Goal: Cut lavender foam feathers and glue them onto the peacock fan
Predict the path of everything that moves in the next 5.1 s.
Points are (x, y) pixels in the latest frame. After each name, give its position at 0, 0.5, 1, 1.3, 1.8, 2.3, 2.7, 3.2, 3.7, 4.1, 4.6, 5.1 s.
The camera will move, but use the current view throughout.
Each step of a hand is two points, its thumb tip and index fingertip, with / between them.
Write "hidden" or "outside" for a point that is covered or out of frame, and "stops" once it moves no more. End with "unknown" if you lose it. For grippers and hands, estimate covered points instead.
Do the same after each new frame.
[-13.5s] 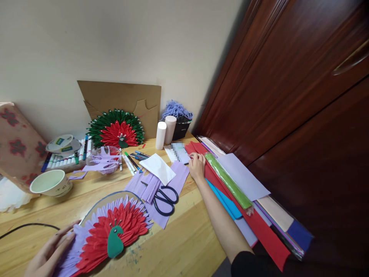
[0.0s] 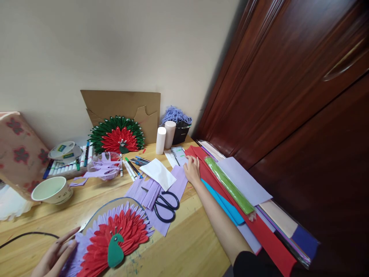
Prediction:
right hand: (186, 164)/(185, 158) (186, 164)/(185, 158) (186, 163)/(185, 157) (186, 163)/(185, 157) (183, 164)/(180, 158) (189, 163)/(186, 158) (188, 164)/(184, 162) (188, 165)/(185, 163) (189, 164)/(186, 160) (187, 166)/(183, 160) (191, 163)/(188, 159) (193, 164)/(190, 163)

